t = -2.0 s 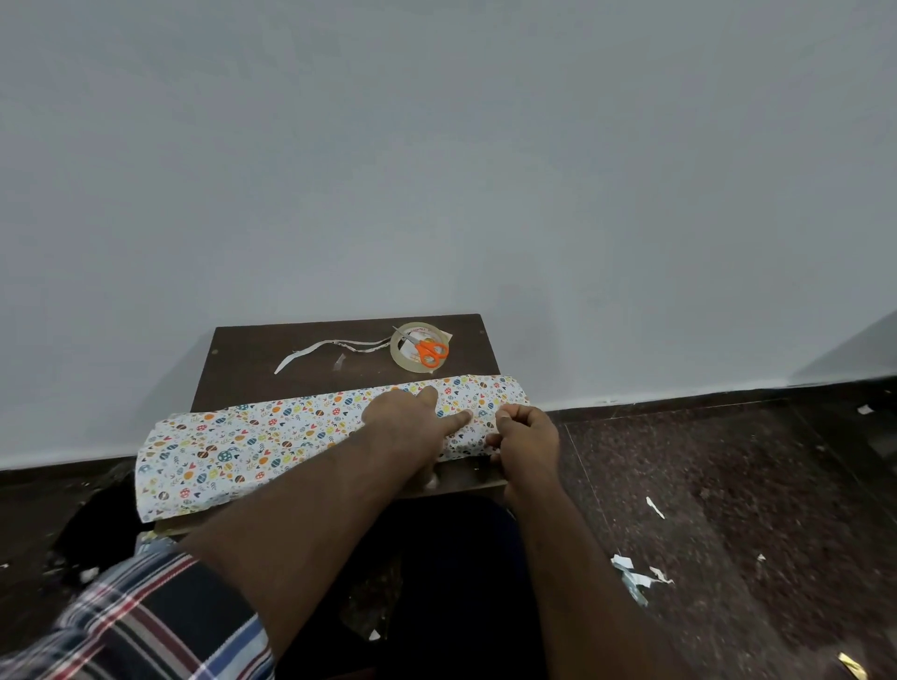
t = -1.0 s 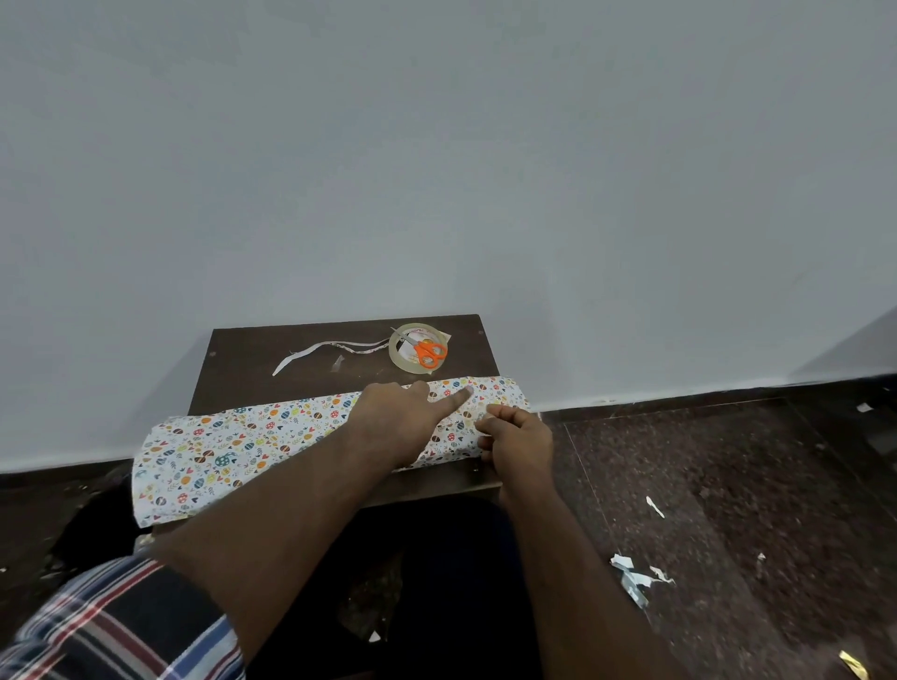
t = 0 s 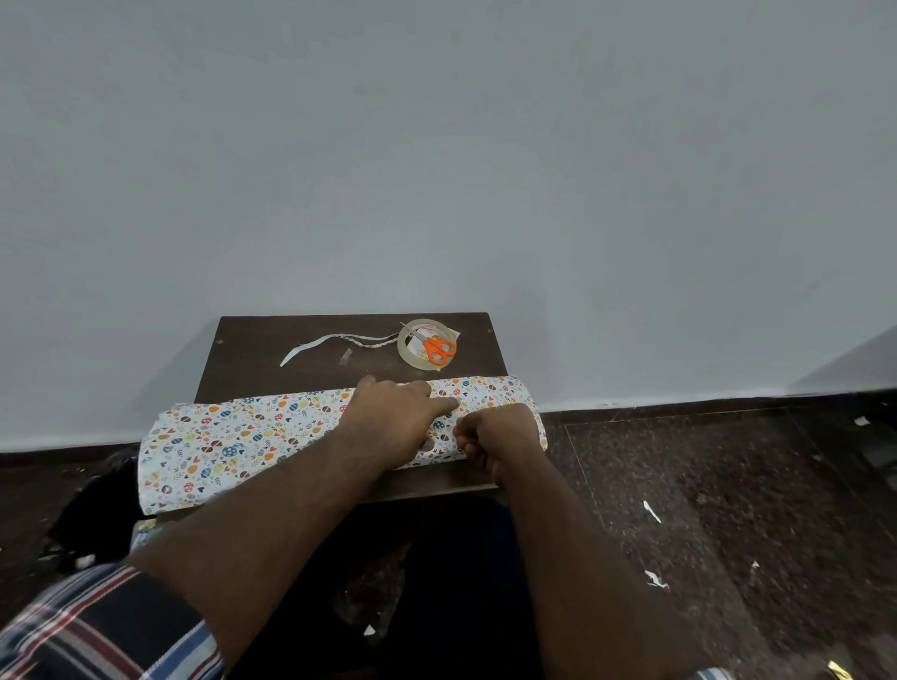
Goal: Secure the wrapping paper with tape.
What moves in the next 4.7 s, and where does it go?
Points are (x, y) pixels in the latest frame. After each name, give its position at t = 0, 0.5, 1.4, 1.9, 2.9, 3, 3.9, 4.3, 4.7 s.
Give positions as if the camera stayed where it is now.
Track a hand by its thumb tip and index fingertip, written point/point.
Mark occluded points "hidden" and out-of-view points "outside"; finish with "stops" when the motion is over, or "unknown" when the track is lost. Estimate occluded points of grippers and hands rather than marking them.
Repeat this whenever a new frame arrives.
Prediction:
roll of clear tape: (426, 344) (426, 344) (426, 344) (426, 344) (426, 344) (426, 344) (417, 345) (411, 342) (404, 326)
orange-handled scissors: (432, 345) (432, 345) (432, 345) (432, 345) (432, 345) (432, 345) (428, 363) (426, 371) (433, 328)
thin white paper strip: (325, 338) (325, 338) (325, 338) (325, 338) (325, 338) (325, 338) (325, 338) (325, 338) (346, 320)
left hand: (435, 429)/(457, 389) (439, 430)/(461, 403) (436, 433)/(462, 409) (433, 437)/(457, 407) (369, 429)/(411, 409) (354, 426)/(391, 407) (354, 397)/(354, 397) stops
right hand: (460, 431)/(459, 436) (469, 426)/(460, 431) (465, 458)/(454, 414) (463, 468)/(457, 432) (410, 452)/(410, 439) (400, 446)/(399, 431) (422, 347)/(423, 338) (414, 356)/(416, 346) (411, 325)/(416, 320)

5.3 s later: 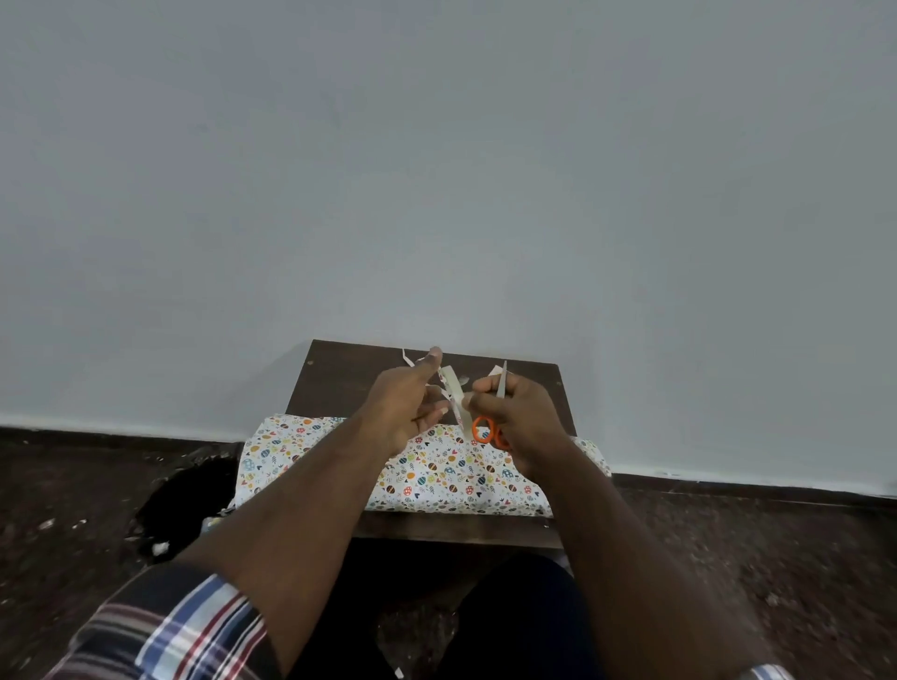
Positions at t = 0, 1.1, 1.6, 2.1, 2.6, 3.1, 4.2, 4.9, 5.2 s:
roll of clear tape: (455, 402) (449, 383) (442, 379) (439, 389) (424, 431) (433, 432) (425, 452) stops
orange-handled scissors: (495, 409) (485, 396) (499, 416) (478, 373) (479, 371) (477, 413) (462, 443) (467, 414) (466, 411)
thin white paper strip: (412, 363) (443, 383) stops
left hand: (438, 354)/(442, 376) (446, 360)/(455, 362) (451, 390)/(442, 355) (457, 400)/(450, 358) (450, 387)/(461, 385) (441, 376)/(450, 378) (432, 404)/(439, 368) (427, 409)/(438, 373) (425, 410)/(436, 375)
right hand: (469, 401)/(474, 395) (462, 380)/(462, 379) (473, 376)/(459, 386) (464, 376)/(463, 390) (460, 374)/(459, 361) (431, 428)/(432, 388) (471, 468)/(443, 429) (484, 449)/(469, 417) (477, 436)/(468, 409)

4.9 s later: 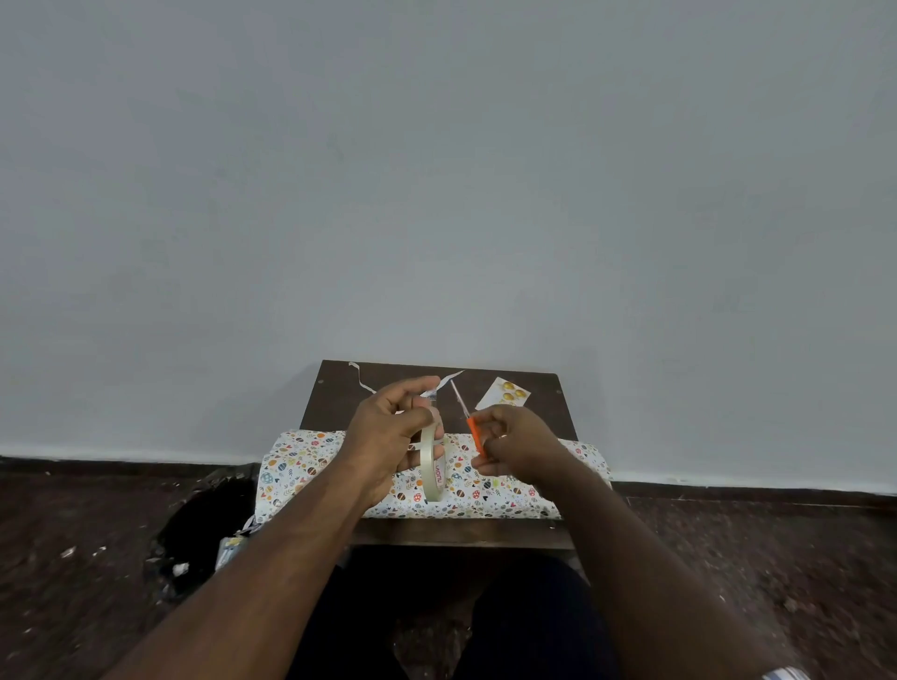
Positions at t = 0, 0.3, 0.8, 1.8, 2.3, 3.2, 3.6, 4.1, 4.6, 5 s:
roll of clear tape: (432, 456) (430, 457) (429, 457) (431, 460) (427, 460) (427, 446) (433, 432) (417, 411) (468, 389) (475, 400)
orange-handled scissors: (469, 421) (467, 416) (467, 428) (475, 416) (470, 415) (470, 453) stops
small piece of clear tape: hidden hidden hidden hidden hidden (413, 376) (406, 368) (386, 380) (399, 373) (419, 397)
left hand: (432, 416)/(441, 382) (430, 417)/(439, 384) (431, 420)/(439, 385) (435, 419)/(445, 386) (428, 417)/(437, 383) (432, 412)/(414, 366) (440, 414)/(409, 356) (417, 405)/(391, 368) (430, 401)/(404, 365) (412, 428)/(417, 390)
right hand: (487, 453)/(472, 424) (480, 439)/(470, 415) (488, 447)/(470, 424) (499, 427)/(470, 405) (494, 426)/(469, 405) (449, 398)/(445, 375) (444, 402)/(437, 379) (431, 412)/(441, 397) (469, 417)/(465, 398) (489, 421)/(475, 407)

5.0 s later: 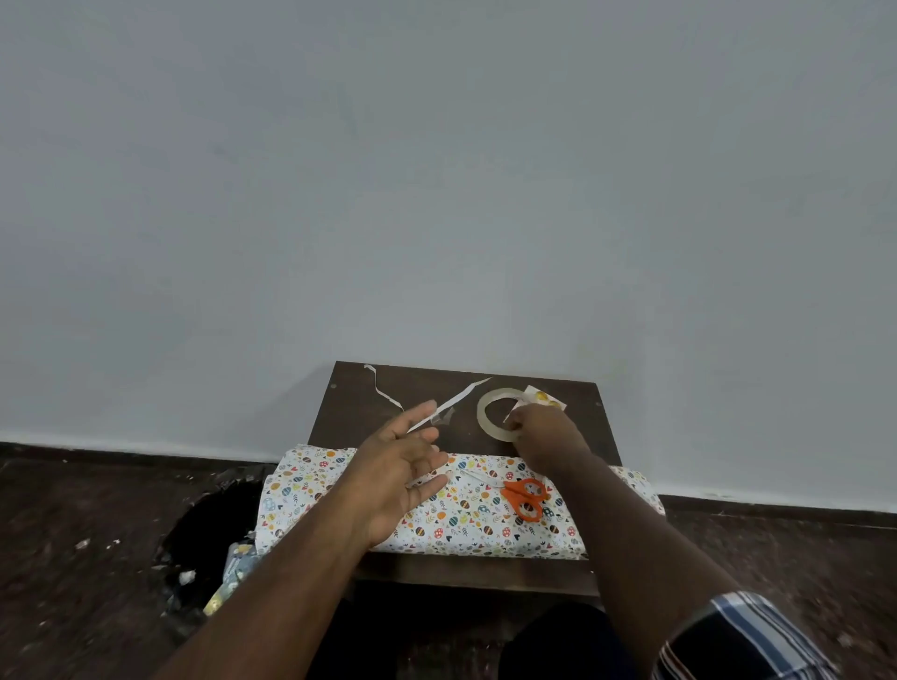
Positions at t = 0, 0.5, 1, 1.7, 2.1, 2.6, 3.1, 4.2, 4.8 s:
small piece of clear tape: (443, 416) (458, 413) (547, 445) hidden hidden hidden hidden hidden hidden
left hand: (435, 453)/(441, 408) (457, 452)/(462, 401) (445, 480)/(453, 429) (426, 506)/(440, 493) (445, 495)/(444, 489) (436, 502)/(443, 494) (445, 509)/(455, 490) (459, 537)/(483, 503) (455, 539)/(482, 502)
right hand: (521, 440)/(505, 422) (457, 412)/(463, 408) (545, 444)/(550, 434) (493, 499)/(497, 424) (470, 558)/(470, 490) (482, 575)/(474, 483) (530, 538)/(532, 466) (506, 534)/(527, 514) (500, 546)/(494, 528)

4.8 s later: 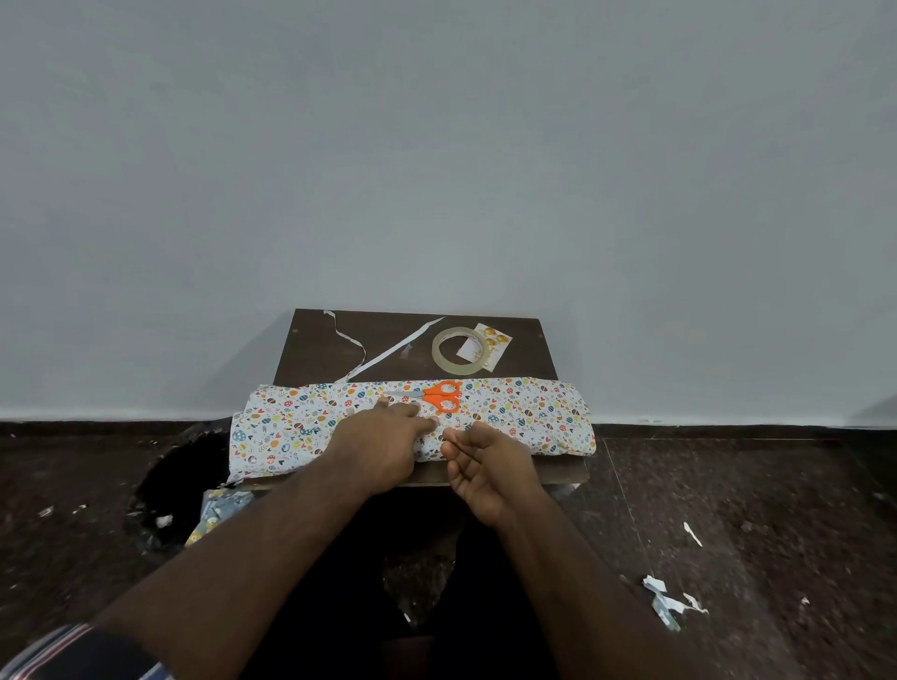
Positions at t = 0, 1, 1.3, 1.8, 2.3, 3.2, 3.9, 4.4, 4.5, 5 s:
roll of clear tape: (460, 351) (460, 351) (460, 351) (460, 351) (460, 351) (460, 351) (451, 333) (400, 363) (394, 362) (403, 371)
orange-handled scissors: (435, 397) (435, 397) (435, 397) (435, 397) (435, 397) (449, 330) (449, 296) (423, 338) (440, 336) (408, 315)
left hand: (414, 443)/(437, 415) (420, 441)/(446, 411) (425, 448)/(445, 412) (419, 444)/(442, 416) (384, 443)/(414, 404) (398, 396)/(411, 399) (409, 389)/(414, 389) (407, 359)/(413, 346) (404, 363)/(407, 343) (412, 372)/(398, 346)
right hand: (452, 442)/(447, 431) (456, 442)/(438, 443) (450, 458)/(461, 411) (445, 484)/(445, 420) (458, 424)/(458, 386) (469, 351)/(467, 350) (442, 342)/(455, 324) (414, 380)/(419, 356) (426, 363)/(431, 349) (422, 339)/(419, 329)

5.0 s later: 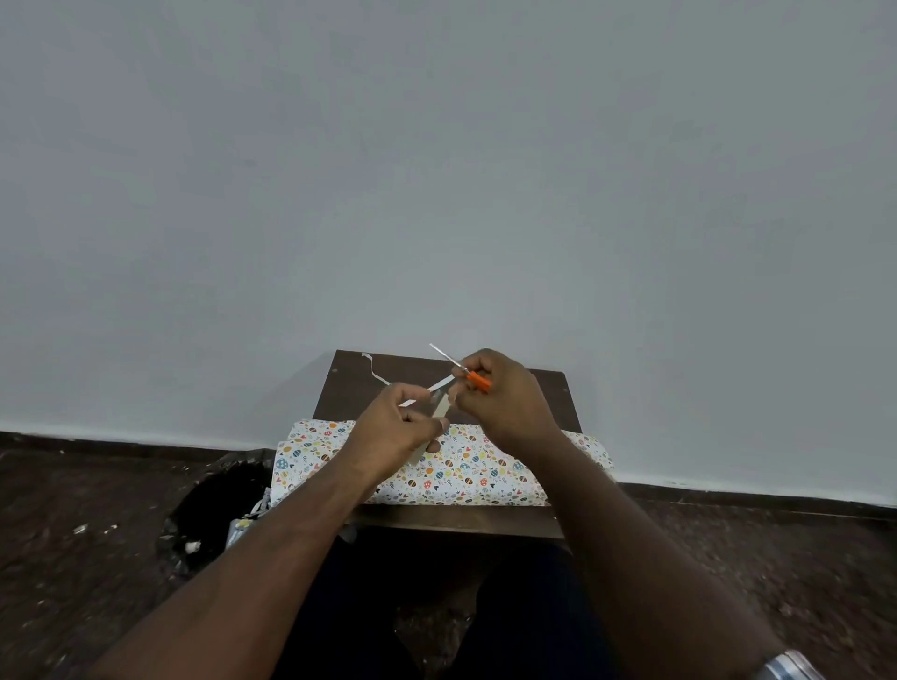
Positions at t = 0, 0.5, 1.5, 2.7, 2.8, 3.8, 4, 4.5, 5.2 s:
roll of clear tape: (439, 416) (433, 444) (435, 446) (428, 458) (426, 458) (426, 462) (425, 462) (421, 463) (428, 453)
orange-handled scissors: (467, 373) (466, 374) (470, 405) (481, 401) (478, 404) (472, 420) (471, 416) (472, 415) (481, 459)
small piece of clear tape: hidden hidden hidden hidden hidden hidden hidden (432, 394) (413, 384)
left hand: (447, 418)/(435, 392) (446, 403)/(458, 391) (445, 387)/(452, 383) (434, 414)/(445, 377) (433, 415)/(444, 379) (434, 419)/(445, 385) (435, 418)/(445, 384) (430, 414)/(438, 381) (434, 420)/(416, 372)
right hand: (458, 388)/(456, 378) (459, 383)/(457, 373) (432, 423)/(453, 409) (487, 430)/(476, 402) (488, 433)/(477, 406) (492, 431)/(468, 411) (492, 427)/(469, 409) (494, 428)/(472, 409) (477, 416)/(468, 401)

